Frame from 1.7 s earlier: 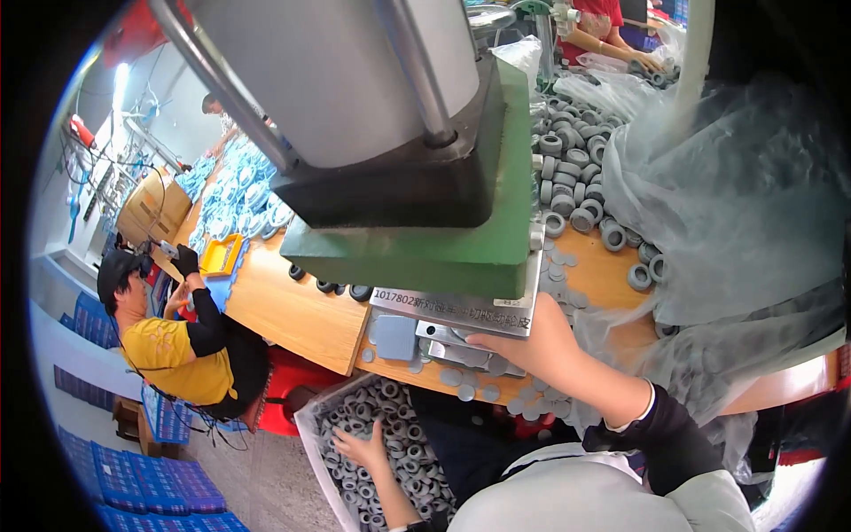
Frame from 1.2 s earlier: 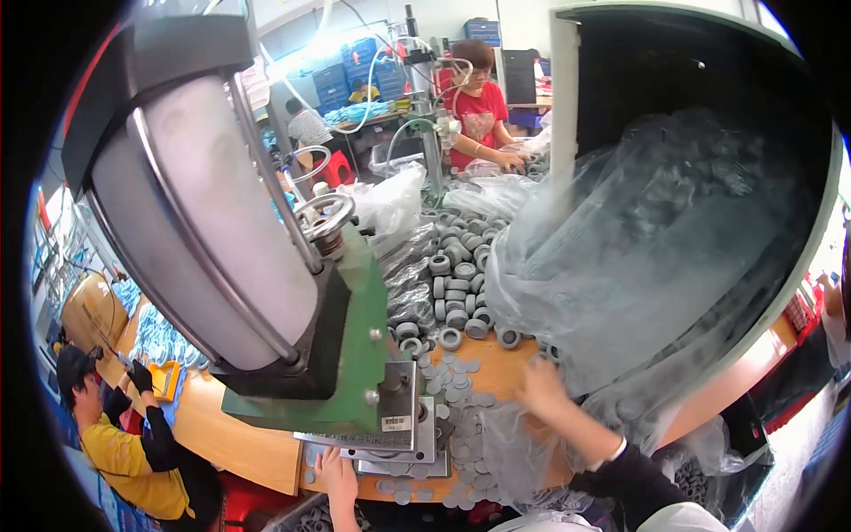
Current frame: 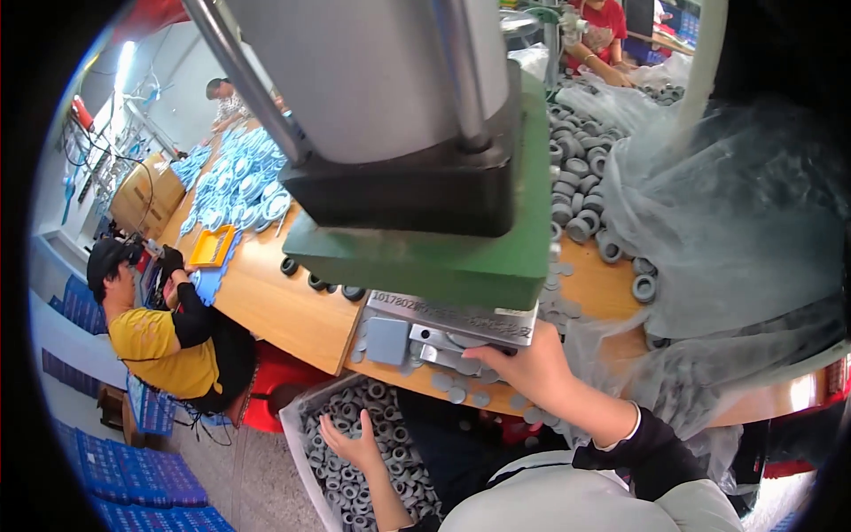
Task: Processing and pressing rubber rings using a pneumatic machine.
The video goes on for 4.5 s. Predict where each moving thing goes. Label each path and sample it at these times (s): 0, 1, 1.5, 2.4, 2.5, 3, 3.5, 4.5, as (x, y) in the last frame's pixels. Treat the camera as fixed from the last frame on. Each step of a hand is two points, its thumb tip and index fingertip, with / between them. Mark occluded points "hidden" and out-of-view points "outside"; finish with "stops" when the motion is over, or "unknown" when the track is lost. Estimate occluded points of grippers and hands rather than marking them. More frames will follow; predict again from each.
grey rubber ring: (644, 287) (634, 290) (495, 341) (454, 334) hidden hidden hidden hidden
grey rubber ring: (552, 232) (552, 232) (552, 232) (552, 232) (555, 229) (580, 280) hidden hidden
left hand: (356, 414)/(323, 414) (459, 342)/(423, 309) (425, 373)/(384, 361) (404, 328)/(398, 312) (400, 322)/(393, 307) (482, 313)/(458, 294) (377, 383)/(334, 373) (479, 326)/(466, 299)
right hand: (470, 353)/(481, 322) (628, 310)/(641, 298) (500, 368)/(508, 323) (557, 272)/(563, 253) (548, 248)/(555, 233) (569, 298)/(581, 275) (464, 340)/(470, 312) (580, 209)/(574, 195)

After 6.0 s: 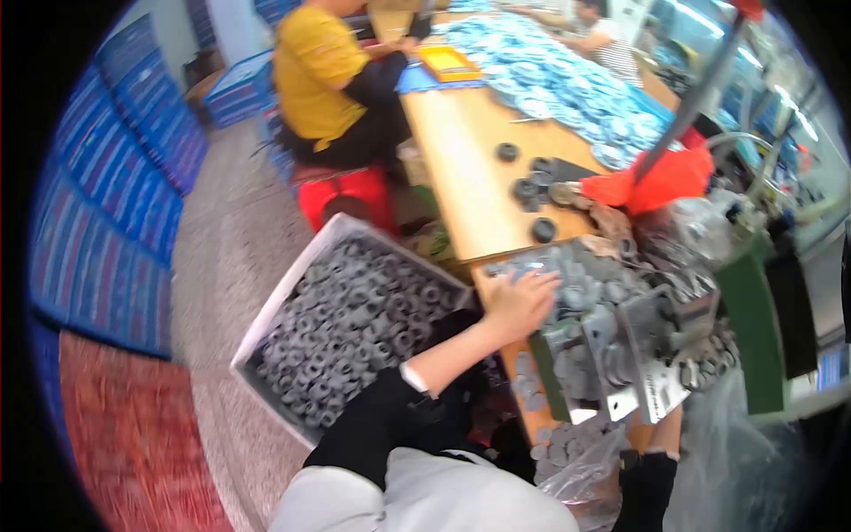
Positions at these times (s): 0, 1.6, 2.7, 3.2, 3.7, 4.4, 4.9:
grey rubber ring: hidden (602, 370) (584, 318) hidden hidden hidden hidden
grey rubber ring: hidden hidden hidden (651, 425) (617, 364) hidden hidden
grey rubber ring: hidden hidden hidden hidden hidden (553, 380) (655, 437)
left hand: (550, 307)/(558, 283) (551, 296)/(556, 282) (605, 341)/(601, 321) (614, 382)/(624, 351) (469, 309)/(488, 281) (549, 340)/(567, 316) (640, 368)/(647, 342)
right hand: (673, 397)/(681, 384) (686, 388)/(686, 383) (715, 346)/(716, 334) (634, 432)/(668, 409) (612, 370)/(628, 363) (528, 431)/(582, 376) (631, 454)/(656, 431)

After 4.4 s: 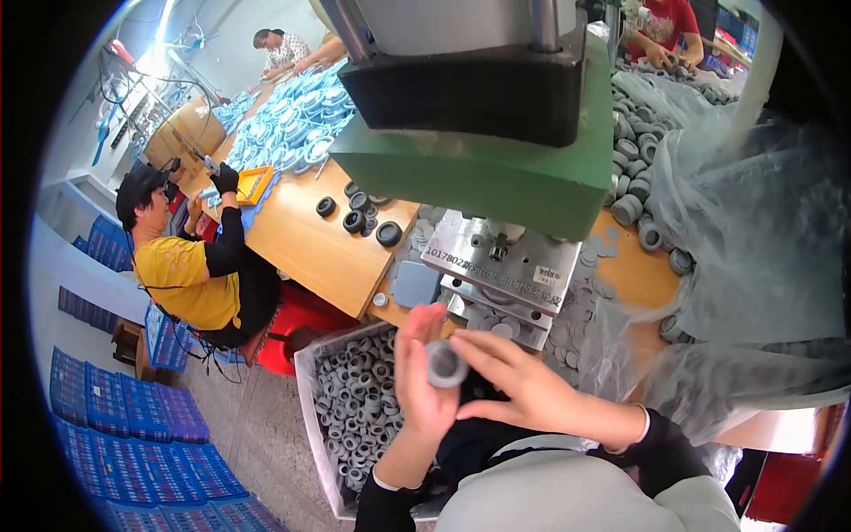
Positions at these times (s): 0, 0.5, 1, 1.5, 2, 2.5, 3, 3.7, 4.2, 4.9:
grey rubber ring: (445, 363) (606, 307) hidden hidden hidden hidden hidden hidden hidden hidden
grey rubber ring: hidden hidden hidden (555, 182) (524, 182) (541, 179) hidden hidden hidden (410, 343)
left hand: (410, 342)/(419, 305) (526, 270)/(507, 247) (378, 380)/(335, 378) (429, 298)/(423, 283) (421, 299)/(401, 273) (457, 245)/(441, 225) (381, 379)/(329, 377) (421, 301)/(413, 286) (421, 303)/(404, 282) (434, 330)/(401, 313)
right hand: (469, 413)/(459, 342) (595, 344)/(602, 300) (497, 310)/(509, 277) (584, 191)/(586, 191) (530, 198)/(532, 174) (530, 195)/(545, 183) (532, 337)/(551, 288) (577, 206)/(575, 200) (489, 198)/(493, 192) (593, 279)/(601, 245)

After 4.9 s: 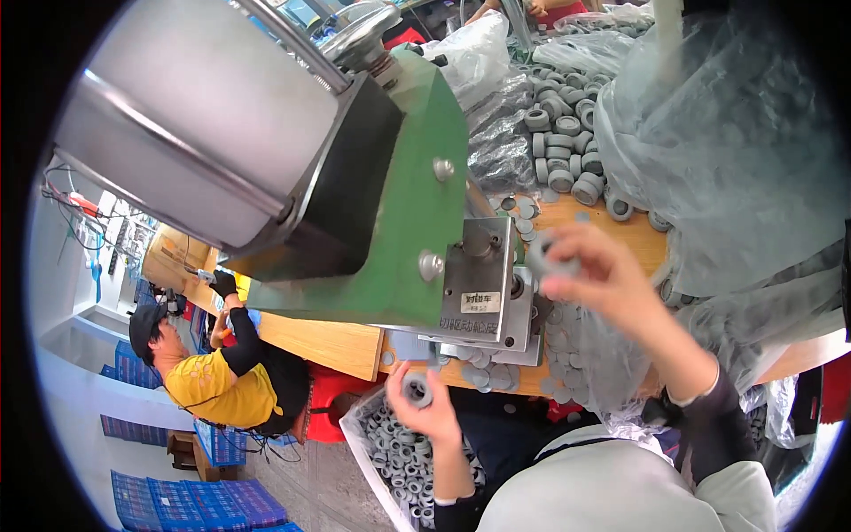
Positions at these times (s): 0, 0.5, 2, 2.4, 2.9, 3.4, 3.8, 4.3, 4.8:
left hand: (434, 372)/(399, 367) (412, 360)/(389, 350) (525, 474)/(519, 464) (482, 430)/(462, 415) (496, 463)/(484, 456) (478, 484)/(465, 486) (486, 462)/(477, 462) (502, 487)/(500, 488) (488, 467)/(484, 466)
right hand: (547, 290)/(548, 249) (467, 347)/(473, 309) (671, 231)/(666, 212) (654, 237)/(651, 218) (658, 257)/(653, 234) (615, 230)/(608, 205) (579, 150)/(562, 125) (450, 199)/(424, 198) (471, 189)/(453, 183)

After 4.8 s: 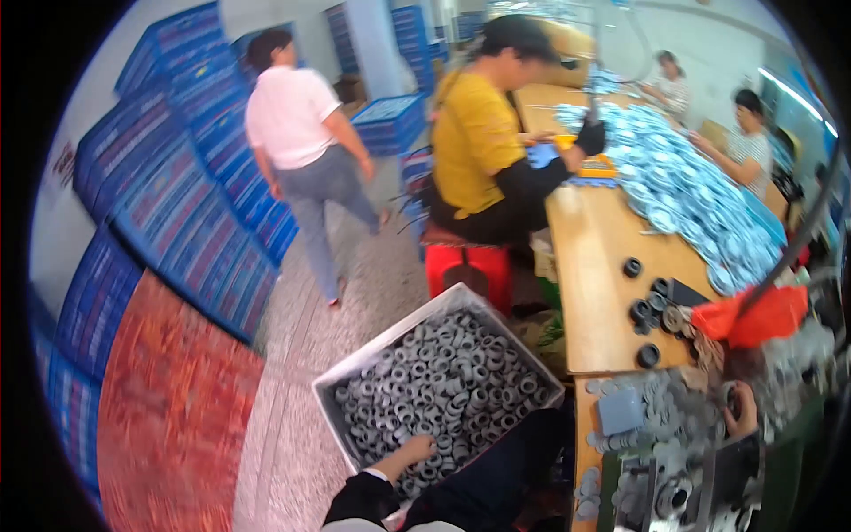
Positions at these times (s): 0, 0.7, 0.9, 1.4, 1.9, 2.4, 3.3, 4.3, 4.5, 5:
grey rubber ring: (730, 398) outside outside hidden hidden hidden hidden hidden hidden hidden
left hand: (434, 451)/(431, 444) (690, 495)/(704, 470) (654, 484)/(670, 462) (472, 412)/(458, 382) (605, 399)/(615, 389) (615, 412)/(626, 392) (436, 379)/(402, 351) (623, 425)/(638, 407) (673, 492)/(705, 455) (679, 497)/(690, 464)
right hand: (726, 412)/(733, 396) outside outside (654, 501)/(675, 491) (723, 451)/(728, 441) (719, 411)/(725, 402) (652, 531)/(686, 517) (702, 357)/(703, 344) (625, 341)/(622, 330) (700, 402)/(699, 390)

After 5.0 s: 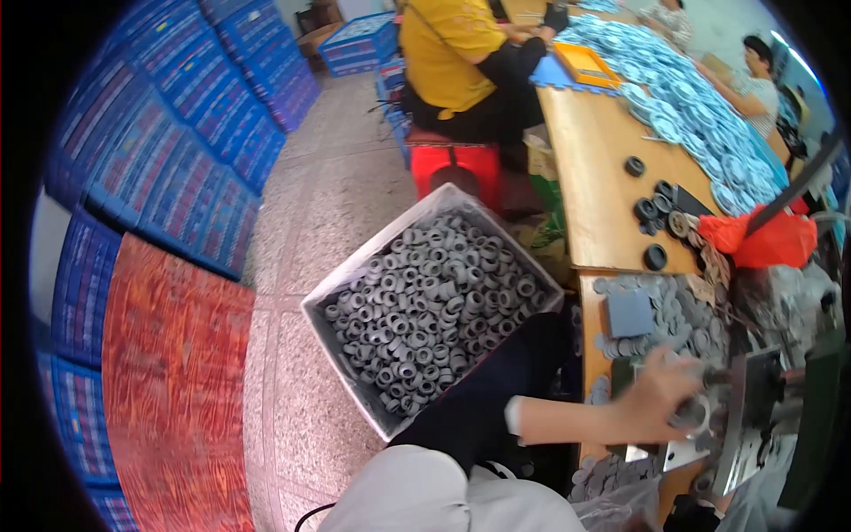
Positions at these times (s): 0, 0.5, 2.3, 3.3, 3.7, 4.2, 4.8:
grey rubber ring: hidden hidden (714, 339) (665, 416) (660, 418) hidden hidden
grey rubber ring: hidden hidden hidden hidden hidden (724, 317) (732, 332)
left hand: (687, 425)/(700, 389) (467, 330)/(450, 292) (689, 464)/(720, 423) (639, 330)/(646, 320) (641, 333)/(653, 316) (686, 456)/(715, 420) (693, 468)/(723, 424)
right hand: (705, 326)/(703, 313) (725, 480)/(735, 471) (712, 351)/(722, 320) (658, 435)/(690, 426) (731, 484)/(734, 478) (743, 321)/(743, 307) (726, 347)/(734, 310)

